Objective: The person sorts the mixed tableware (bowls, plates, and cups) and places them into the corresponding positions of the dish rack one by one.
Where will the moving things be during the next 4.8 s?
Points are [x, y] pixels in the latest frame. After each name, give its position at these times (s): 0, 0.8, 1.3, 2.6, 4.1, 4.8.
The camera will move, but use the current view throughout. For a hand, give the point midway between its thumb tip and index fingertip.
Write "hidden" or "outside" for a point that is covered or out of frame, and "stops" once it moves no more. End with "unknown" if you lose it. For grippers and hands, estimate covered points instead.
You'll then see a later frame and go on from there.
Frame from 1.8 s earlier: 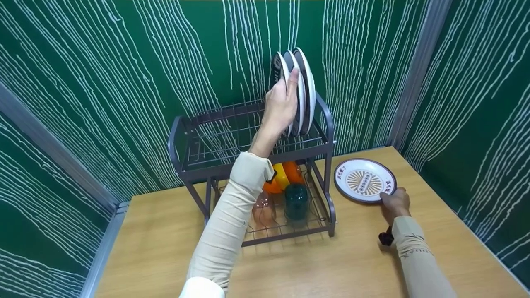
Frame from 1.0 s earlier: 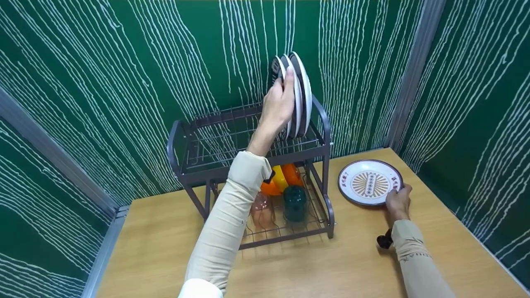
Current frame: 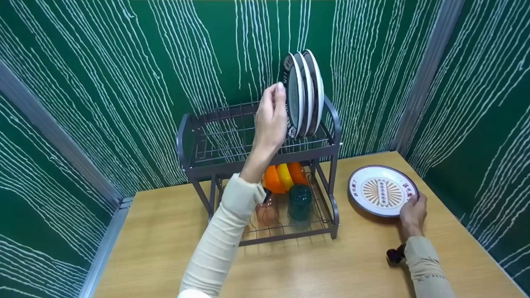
white plate with orange sunburst pattern: [383, 191] [391, 195] [390, 199] [365, 224] [350, 221] [335, 204]
left hand: [292, 85] [293, 129] [304, 160] [372, 250] [353, 245] [340, 232]
right hand: [429, 193] [441, 189] [441, 191] [418, 200] [404, 198] [386, 184]

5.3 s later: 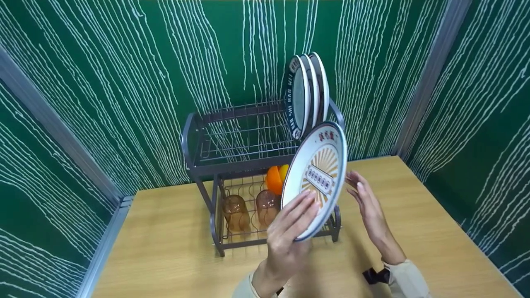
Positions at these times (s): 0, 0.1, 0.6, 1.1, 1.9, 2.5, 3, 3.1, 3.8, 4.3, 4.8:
white plate with orange sunburst pattern: [316, 180] [311, 176] [293, 154] [279, 129] [276, 103] [278, 99] [281, 97] [283, 95] [285, 96] [288, 97] [291, 96]
left hand: [328, 211] [324, 207] [309, 184] [296, 158] [294, 127] [300, 119] [302, 110] [304, 109] [312, 108] [317, 105] [318, 101]
right hand: [367, 177] [364, 176] [351, 174] [342, 173] [338, 178] stops

